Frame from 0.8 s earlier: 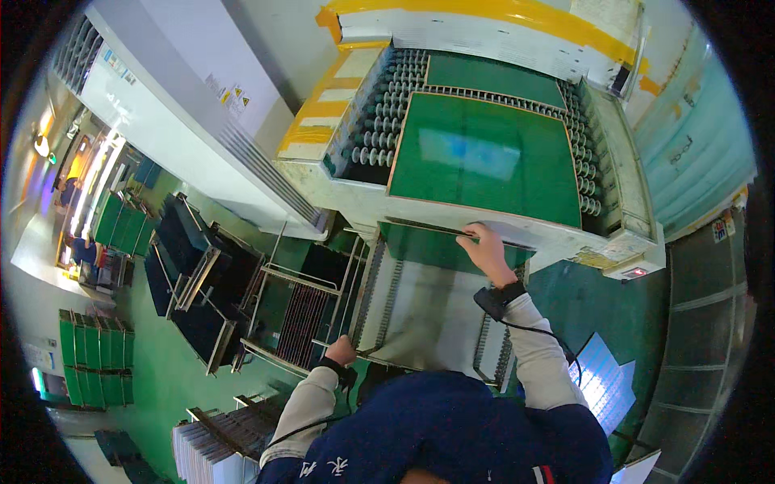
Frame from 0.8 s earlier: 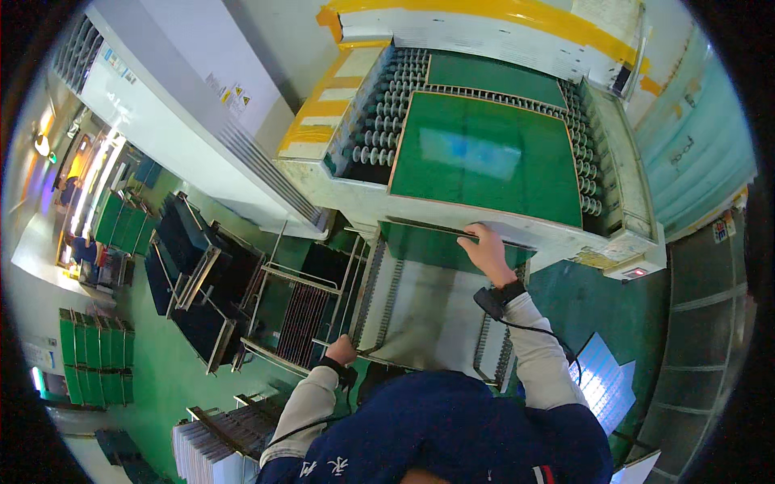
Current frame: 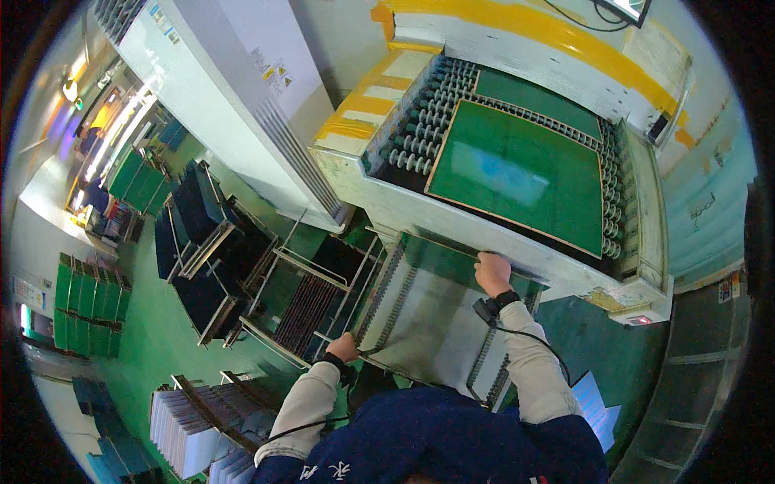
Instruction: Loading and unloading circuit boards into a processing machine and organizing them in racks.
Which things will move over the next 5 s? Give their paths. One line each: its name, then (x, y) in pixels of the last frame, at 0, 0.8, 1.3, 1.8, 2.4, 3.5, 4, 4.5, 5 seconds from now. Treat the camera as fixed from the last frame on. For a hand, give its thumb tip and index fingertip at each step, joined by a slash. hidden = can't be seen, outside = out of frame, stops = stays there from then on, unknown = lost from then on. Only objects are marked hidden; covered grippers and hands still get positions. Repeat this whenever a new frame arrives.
green circuit board: (466, 270) (496, 227) (528, 276) (507, 274) (505, 267) (505, 262) (508, 254) (514, 234) (516, 230)
right hand: (476, 265)/(482, 265) (550, 253)/(559, 237) (554, 327)/(541, 320) (510, 336)/(503, 337) (503, 330)/(492, 333) (501, 326)/(491, 328) (511, 316)/(503, 320) (517, 296)/(509, 298) (519, 289)/(511, 293)

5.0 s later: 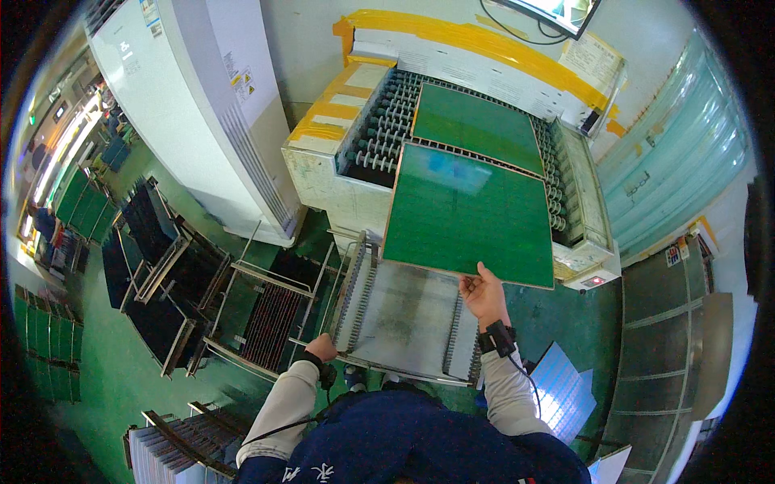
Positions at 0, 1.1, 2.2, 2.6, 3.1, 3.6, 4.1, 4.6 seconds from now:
green circuit board: (472, 214) (472, 200) (471, 186) (467, 182) (457, 174) stops
left hand: (334, 350)/(328, 347) (331, 349)/(327, 346) (330, 351)/(325, 346) (329, 351)/(322, 345) (364, 375)/(348, 378) (375, 371)/(370, 382) (375, 369)/(384, 384) (384, 371)/(379, 382)
right hand: (482, 264)/(476, 269) (482, 247)/(475, 252) (479, 232)/(471, 237) (479, 224)/(473, 230) (447, 241)/(440, 245) (406, 245)/(408, 253) (401, 241)/(410, 252) (411, 242)/(417, 241)

